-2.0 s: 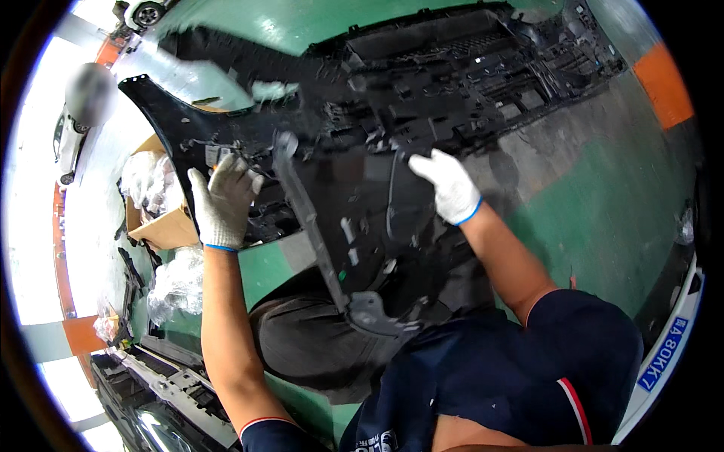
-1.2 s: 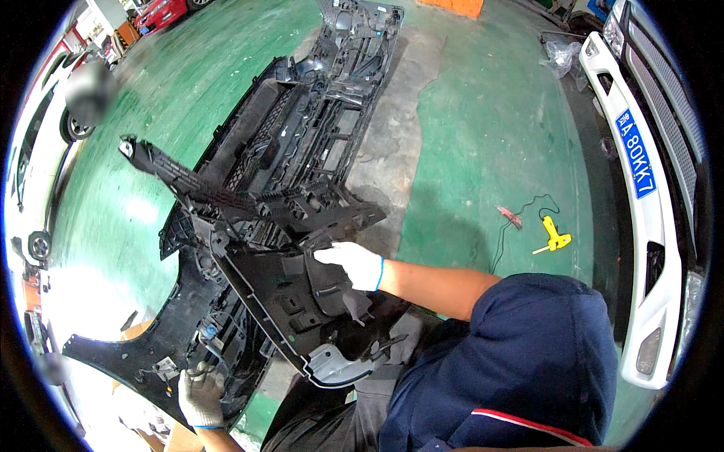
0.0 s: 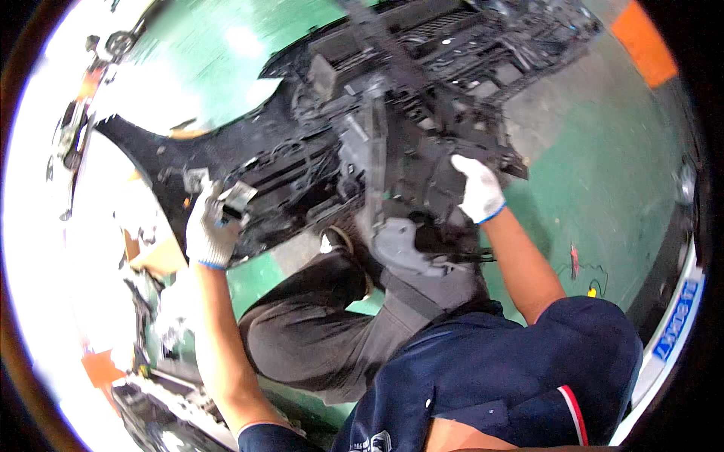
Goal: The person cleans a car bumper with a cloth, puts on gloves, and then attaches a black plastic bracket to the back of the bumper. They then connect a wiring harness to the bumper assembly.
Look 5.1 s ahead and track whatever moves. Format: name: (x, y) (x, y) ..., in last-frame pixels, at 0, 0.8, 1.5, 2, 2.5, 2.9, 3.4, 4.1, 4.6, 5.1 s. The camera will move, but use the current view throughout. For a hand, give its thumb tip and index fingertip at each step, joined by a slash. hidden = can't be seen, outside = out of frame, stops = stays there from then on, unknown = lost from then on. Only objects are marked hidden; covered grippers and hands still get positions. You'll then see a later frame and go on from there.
black plastic bumper bracket: (430, 141) (434, 141) (418, 119) (402, 119) (407, 124) (405, 126) stops
wiring harness with connectors: (233, 201) (224, 180) (223, 225) (223, 225) (227, 233) (231, 227) (241, 224) stops
left hand: (204, 194)/(214, 187) (198, 199)/(210, 183) (212, 209)/(219, 191) (203, 206)/(217, 194) (208, 204)/(221, 201) (210, 202)/(223, 200) stops
right hand: (457, 157)/(441, 155) (465, 160)/(452, 157) (453, 139)/(449, 133) (441, 143)/(436, 133) (448, 144)/(442, 139) (447, 145)/(441, 139) (448, 149)/(442, 141) stops

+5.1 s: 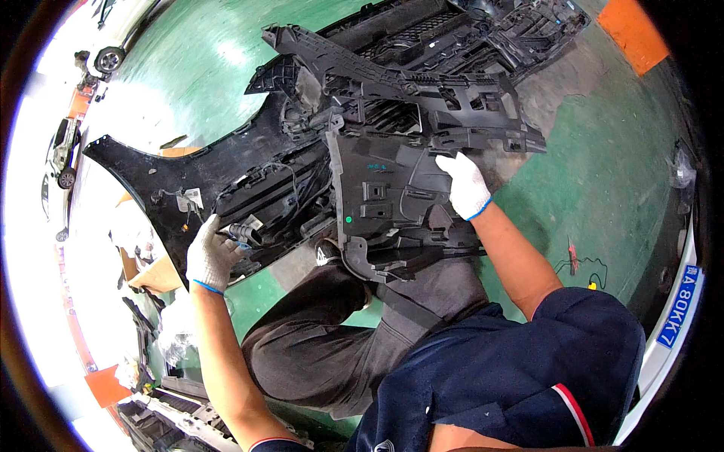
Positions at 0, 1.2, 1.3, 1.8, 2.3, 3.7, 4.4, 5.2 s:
black plastic bumper bracket: (402, 140) (384, 146) (382, 145) (403, 142) (389, 148) (287, 82) (247, 125) (269, 123)
wiring harness with connectors: (241, 234) (245, 227) (246, 229) (250, 231) (235, 236) (242, 249) (211, 209) (229, 169)
left hand: (210, 218)/(227, 213) (215, 225)/(228, 216) (214, 227)/(226, 217) (211, 218)/(229, 218) (203, 227)/(219, 223) (209, 238)/(220, 234) (185, 235)/(202, 217) (204, 214)/(207, 190)
right hand: (440, 159)/(435, 153) (431, 164)/(423, 157) (432, 164)/(422, 155) (441, 160)/(433, 155) (428, 161)/(420, 159) (302, 95)/(305, 77) (258, 133)/(266, 133) (256, 162)/(252, 160)

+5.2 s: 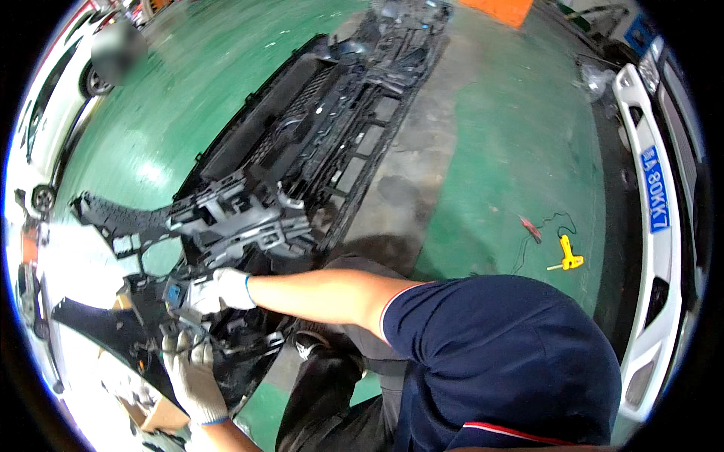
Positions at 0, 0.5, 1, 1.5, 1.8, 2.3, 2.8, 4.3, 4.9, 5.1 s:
black plastic bumper bracket: (198, 249) (190, 284) (198, 294) (202, 296) (209, 298) stops
wiring harness with connectors: (181, 303) (213, 289) (213, 289) (213, 289) (217, 288) (220, 287) (222, 288) (215, 294) (201, 300) (201, 300)
left hand: (176, 357)/(169, 332) (173, 368)/(155, 362) (196, 370)/(192, 366) (193, 370)/(191, 366) (190, 373)/(192, 371) (193, 373)/(189, 370) (195, 370)/(193, 367) stops
right hand: (201, 290)/(197, 289) (214, 282)/(208, 288) (209, 287)/(214, 300) (258, 281)/(259, 274) (262, 294)/(254, 283) (261, 298)/(251, 288) (263, 298)/(254, 285) stops

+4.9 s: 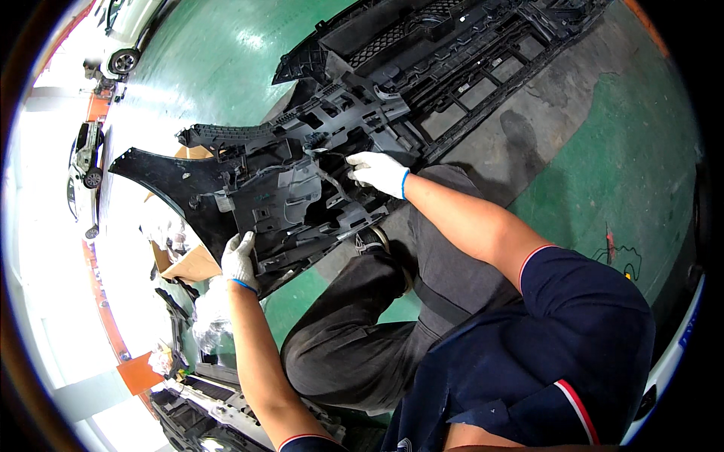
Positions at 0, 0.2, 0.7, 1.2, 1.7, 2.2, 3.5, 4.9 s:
black plastic bumper bracket: (294, 167) (293, 168) (295, 169) (295, 169) (287, 152) (293, 143) (287, 129) (322, 102)
wiring harness with connectors: (315, 158) (315, 158) (315, 158) (315, 158) (315, 158) (315, 158) (285, 155) (282, 184)
left hand: (250, 232)/(252, 229) (249, 233)/(251, 230) (250, 233)/(248, 230) (249, 234)/(249, 230) (241, 230)/(239, 220) (261, 193)/(245, 189) (331, 211)/(326, 199) (342, 226)/(331, 191)
right hand: (352, 176)/(347, 163) (351, 177)/(346, 163) (353, 178)/(348, 163) (351, 158)/(347, 153) (355, 109)/(344, 121) (359, 108)/(351, 114) (331, 107)/(325, 113) (357, 89)/(351, 99)

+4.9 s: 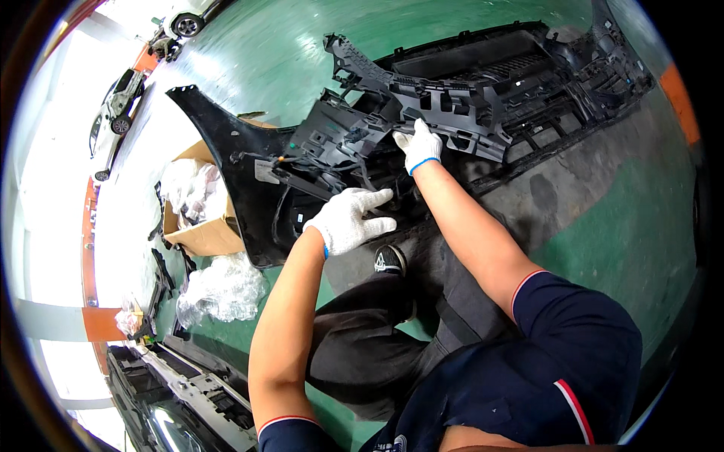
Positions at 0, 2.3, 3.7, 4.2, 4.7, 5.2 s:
black plastic bumper bracket: (379, 122) (521, 138) stops
wiring harness with connectors: (351, 169) (360, 193) (360, 193) (360, 193) (360, 193) (355, 198)
red utility knife: (606, 307) (606, 307) (547, 273) (477, 193) (375, 142) (358, 145)
left hand: (390, 225)/(386, 194) (273, 214)/(272, 197) (235, 233)/(238, 233) (236, 282)/(249, 288) (249, 169)/(250, 174) (344, 185)/(337, 181)
right hand: (421, 117)/(412, 124) (572, 304)/(574, 307) (544, 281)/(554, 274) (480, 204)/(479, 191) (381, 174)/(375, 171) (360, 167)/(370, 176)

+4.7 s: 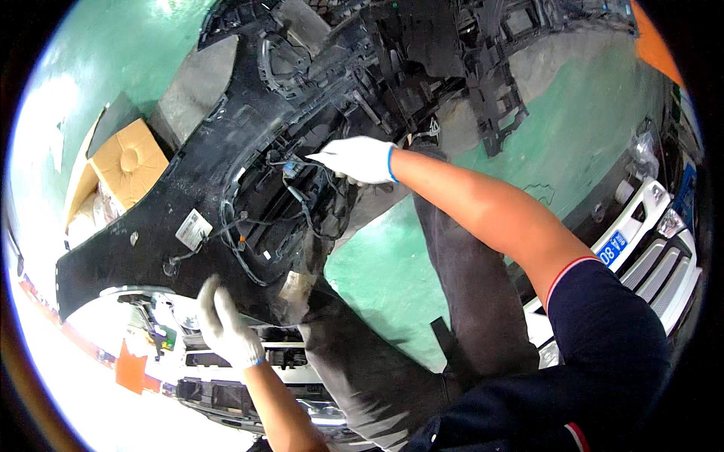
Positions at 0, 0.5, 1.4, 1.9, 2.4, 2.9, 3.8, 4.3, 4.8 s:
wiring harness with connectors: (296, 183) (296, 186) (294, 191) (294, 190) (296, 190) (295, 191) (295, 189) (293, 187) (285, 199)
red utility knife: (317, 158) (283, 140) hidden hidden hidden hidden (277, 139) (291, 142) (277, 166)
left hand: (218, 292)/(213, 282) (276, 175)/(261, 168) (272, 180)/(262, 170) (275, 184)/(263, 168) (270, 172)/(264, 169) stops
right hand: (327, 172)/(313, 159) (288, 153)/(300, 151) (286, 151)/(291, 152) (288, 158)/(293, 151) (287, 158)/(291, 153) (286, 161)/(292, 154) (291, 151)/(299, 149) (303, 165)/(302, 153) (292, 185)/(294, 179)

